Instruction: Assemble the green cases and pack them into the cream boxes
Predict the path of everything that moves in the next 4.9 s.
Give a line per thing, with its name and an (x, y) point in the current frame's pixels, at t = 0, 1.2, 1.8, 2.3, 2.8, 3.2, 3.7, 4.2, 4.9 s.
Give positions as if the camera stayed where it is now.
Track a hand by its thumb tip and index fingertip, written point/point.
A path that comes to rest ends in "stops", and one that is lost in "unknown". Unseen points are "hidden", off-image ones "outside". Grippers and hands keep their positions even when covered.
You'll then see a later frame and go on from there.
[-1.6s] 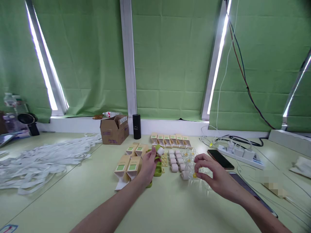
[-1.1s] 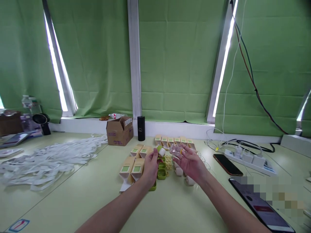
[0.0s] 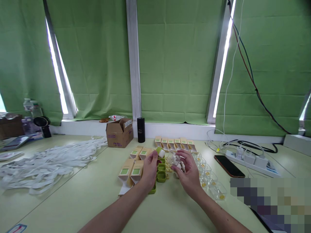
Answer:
green case lid with white insert: (160, 153) (164, 155) (166, 156) (168, 158) (168, 158) (170, 158) (170, 156) (170, 157) (176, 155)
clear case body with yellow sticker: (175, 161) (169, 164) (169, 164) (170, 164) (170, 164) (171, 162) (170, 162) (171, 162) (176, 160)
left hand: (157, 150)/(161, 153) (161, 152)/(163, 158) (164, 154)/(166, 159) (166, 156)/(168, 161) (167, 156)/(169, 159) (165, 156)/(165, 153) (170, 160)/(167, 154) (170, 160)/(168, 156) (163, 156)/(164, 160)
right hand: (173, 165)/(176, 155) (172, 162)/(168, 164) (172, 162)/(169, 164) (173, 161)/(169, 162) (173, 161)/(169, 162) (174, 160)/(172, 162) (174, 162)/(174, 154) (172, 163)/(172, 153) (181, 157)/(178, 157)

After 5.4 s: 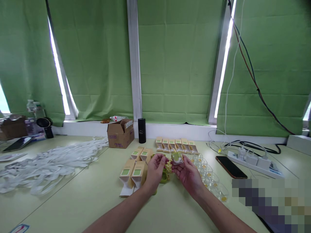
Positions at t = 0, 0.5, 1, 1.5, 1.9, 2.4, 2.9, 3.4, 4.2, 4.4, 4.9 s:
green case lid with white insert: (176, 157) (172, 158) (174, 171) (177, 182) (177, 183) stops
clear case body with yellow sticker: (177, 162) (173, 165) (180, 173) (178, 189) (178, 191) stops
cream box with green label: (159, 143) (159, 143) (159, 143) (159, 143) (159, 143) (159, 143) (159, 143) (156, 140) (173, 147) (179, 149) (176, 154)
left hand: (167, 156)/(167, 160) (175, 165)/(170, 153) (173, 179)/(177, 167) (179, 196)/(176, 183) (178, 197)/(175, 186) (159, 148)/(161, 145) (161, 148)/(159, 144) (157, 143)/(154, 139) (169, 168)/(172, 152) (172, 174)/(176, 157) (167, 162)/(165, 149)
right hand: (183, 158)/(179, 156) (174, 164)/(179, 153) (190, 155)/(188, 152) (191, 155)/(189, 153) (191, 154)/(189, 153) (193, 153)/(189, 152) (192, 153)/(189, 152) (192, 153)/(188, 152) (179, 154)/(180, 151) (178, 154)/(180, 151) (175, 161)/(176, 149)

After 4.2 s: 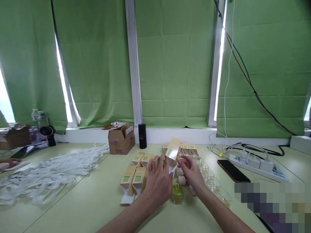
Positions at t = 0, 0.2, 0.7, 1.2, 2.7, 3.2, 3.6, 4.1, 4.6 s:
cream box with green label: (173, 152) (178, 154) (175, 159) (174, 174) (170, 164) (172, 165) (171, 165) (172, 166) (173, 168)
left hand: (170, 174)/(172, 158) (172, 180)/(176, 163) (167, 168)/(165, 155) (161, 172)/(166, 170) (164, 164)/(163, 158) (171, 173)/(170, 162) (169, 170)/(169, 161) stops
right hand: (178, 159)/(180, 156) (177, 159)/(180, 156) (175, 167)/(176, 154) (185, 179)/(178, 176) (179, 174)/(173, 164) (181, 170)/(176, 161) (179, 174)/(175, 162) stops

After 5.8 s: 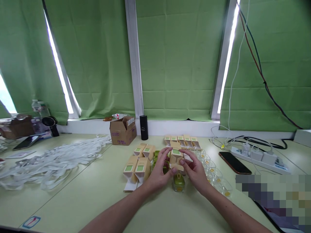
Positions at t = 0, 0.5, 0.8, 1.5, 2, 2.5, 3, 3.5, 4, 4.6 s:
cream box with green label: (176, 158) (173, 154) (172, 154) (173, 153) (174, 153) (174, 152) (173, 150) (173, 146) (167, 146) (166, 151)
left hand: (177, 169)/(173, 149) (173, 163)/(170, 150) (173, 162)/(169, 152) (173, 162)/(169, 152) (175, 163)/(170, 153) (174, 161)/(170, 154) (173, 161)/(170, 153) (171, 159)/(169, 147) (169, 157)/(162, 145) (168, 157)/(164, 148)
right hand: (181, 160)/(179, 151) (181, 162)/(177, 153) (181, 165)/(177, 154) (178, 166)/(177, 154) (180, 163)/(177, 154) (180, 163)/(177, 155) (180, 162)/(176, 154) (179, 167)/(180, 149) (179, 177)/(174, 158) (180, 183)/(177, 176)

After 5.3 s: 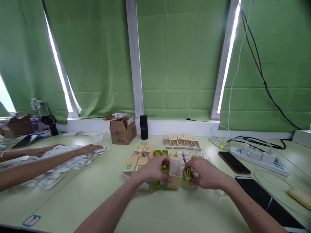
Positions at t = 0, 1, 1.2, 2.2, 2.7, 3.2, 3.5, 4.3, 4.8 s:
green case lid with white insert: (188, 174) (189, 152) (186, 155) (180, 163) (178, 170) (175, 173) (176, 174) (174, 176) (177, 177)
clear case body with yellow sticker: (188, 182) (183, 155) (181, 158) (178, 170) (176, 175) hidden hidden hidden hidden
cream box with green label: (175, 173) (176, 179) stops
left hand: (171, 183)/(170, 167) (174, 166)/(176, 168) (175, 167)/(178, 166) (166, 172)/(175, 159) (166, 172)/(174, 159) (166, 172)/(175, 159) (166, 172)/(175, 159) (166, 172)/(174, 159) (169, 169)/(175, 159)
right hand: (192, 182)/(188, 175) (189, 155)/(187, 154) (186, 158)/(182, 153) (181, 169)/(180, 161) (180, 174)/(180, 172) (180, 175)/(178, 177) (180, 171)/(178, 175) (179, 173)/(177, 181) (182, 159)/(182, 160)

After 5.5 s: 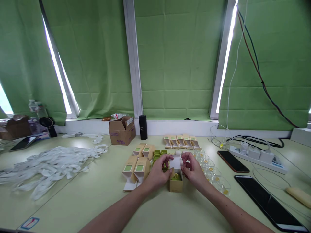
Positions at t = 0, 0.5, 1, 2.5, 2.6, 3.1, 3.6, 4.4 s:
left hand: (171, 171)/(173, 160) (170, 173)/(171, 162) (170, 172)/(170, 165) (171, 179)/(173, 179) (171, 180)/(173, 180) (171, 182)/(172, 183) (173, 183)/(169, 187) (165, 172)/(168, 176)
right hand: (180, 167)/(182, 160) (179, 168)/(182, 160) (177, 171)/(179, 161) (182, 179)/(181, 179) (181, 179)/(181, 180) (182, 181)/(182, 183) (182, 184)/(184, 187) (186, 180)/(176, 163)

